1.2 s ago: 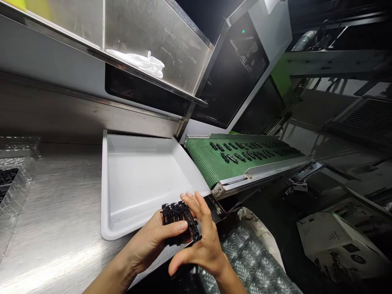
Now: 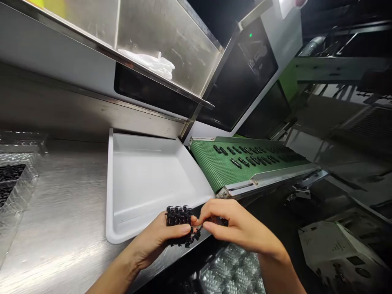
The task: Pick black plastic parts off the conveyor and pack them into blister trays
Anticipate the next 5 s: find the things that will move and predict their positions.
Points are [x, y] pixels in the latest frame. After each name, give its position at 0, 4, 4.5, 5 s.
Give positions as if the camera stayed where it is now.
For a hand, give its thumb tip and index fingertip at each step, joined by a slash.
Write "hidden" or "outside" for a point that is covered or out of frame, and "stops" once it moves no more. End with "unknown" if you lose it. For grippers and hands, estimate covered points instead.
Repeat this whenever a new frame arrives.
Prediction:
stack of black plastic parts: hidden hidden [186, 208] [163, 191]
right hand: [205, 224]/[200, 228] [224, 163]/[226, 158] [198, 198]/[194, 192] [211, 144]/[212, 142]

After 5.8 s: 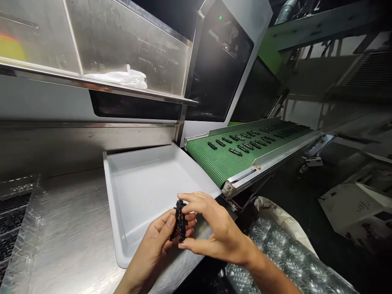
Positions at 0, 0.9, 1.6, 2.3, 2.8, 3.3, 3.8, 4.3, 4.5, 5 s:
stack of black plastic parts: [180, 221] [176, 225] [169, 219] [169, 227] [178, 233] [182, 229] [181, 229] [175, 232] stops
left hand: [178, 213]/[190, 211] [181, 218]/[190, 213] [173, 213]/[178, 208] [171, 224]/[179, 211] [177, 228]/[188, 219] [185, 228]/[190, 215] [183, 221]/[188, 208] [176, 224]/[186, 222] [178, 230]/[188, 225] [184, 227]/[188, 221]
right hand: [180, 243]/[181, 214] [177, 254]/[169, 201] [201, 142]/[203, 141] [170, 252]/[173, 223] [185, 249]/[174, 211] [185, 242]/[178, 210] [182, 271]/[177, 214] [176, 268]/[177, 202] [176, 273]/[176, 203] [220, 154]/[220, 153]

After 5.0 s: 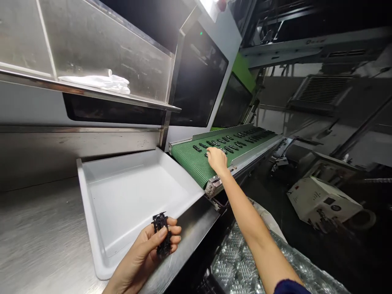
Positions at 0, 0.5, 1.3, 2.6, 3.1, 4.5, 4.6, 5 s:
stack of black plastic parts: [162, 234] [158, 231] [159, 233] [151, 232] [155, 225] [159, 239] [160, 240] [156, 235]
black plastic part: [206, 159] [205, 158] [166, 241] hidden hidden hidden hidden hidden
left hand: [169, 227]/[173, 223] [165, 223]/[168, 219] [167, 226]/[172, 219] [155, 222]/[162, 218] [164, 221]/[170, 215] [169, 235]/[174, 225] [170, 234]/[175, 226] [165, 228]/[170, 222]
right hand: [202, 158]/[202, 157] [206, 162]/[205, 162] [168, 260]/[163, 234] [188, 147]/[189, 146] [167, 234]/[161, 220] [168, 277]/[168, 222] [173, 239]/[171, 207] [209, 155]/[210, 155]

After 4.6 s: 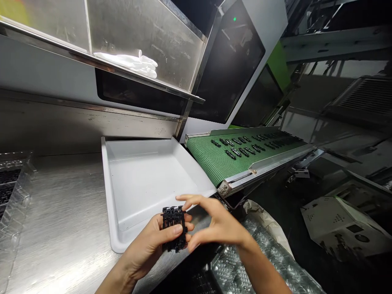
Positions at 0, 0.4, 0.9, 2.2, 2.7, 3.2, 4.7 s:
stack of black plastic parts: [173, 228] [169, 221] [174, 222] [169, 219] [167, 227] [164, 235] [161, 244]
left hand: [184, 225]/[188, 217] [179, 217]/[183, 212] [184, 221]/[188, 215] [181, 218]/[183, 209] unknown
right hand: [184, 229]/[185, 197] [227, 150]/[228, 151] [189, 216]/[179, 212] [208, 147]/[208, 146] unknown

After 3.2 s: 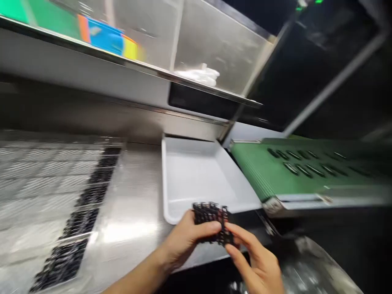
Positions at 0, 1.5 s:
left hand: [227, 230]/[228, 224] [225, 246]/[225, 235]

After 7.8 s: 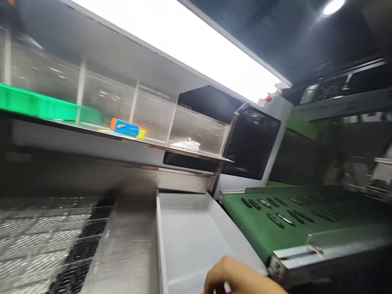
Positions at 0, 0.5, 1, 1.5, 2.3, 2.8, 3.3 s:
black plastic part: hidden hidden [250, 208] [250, 208] [250, 208] [250, 208] [234, 227]

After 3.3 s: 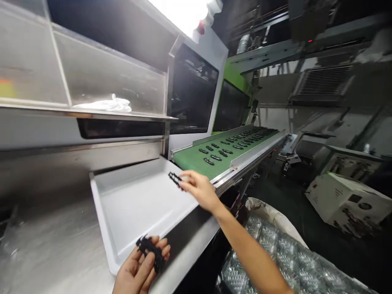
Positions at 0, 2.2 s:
stack of black plastic parts: [151, 252] outside
left hand: [156, 247]/[157, 239] outside/[163, 277]

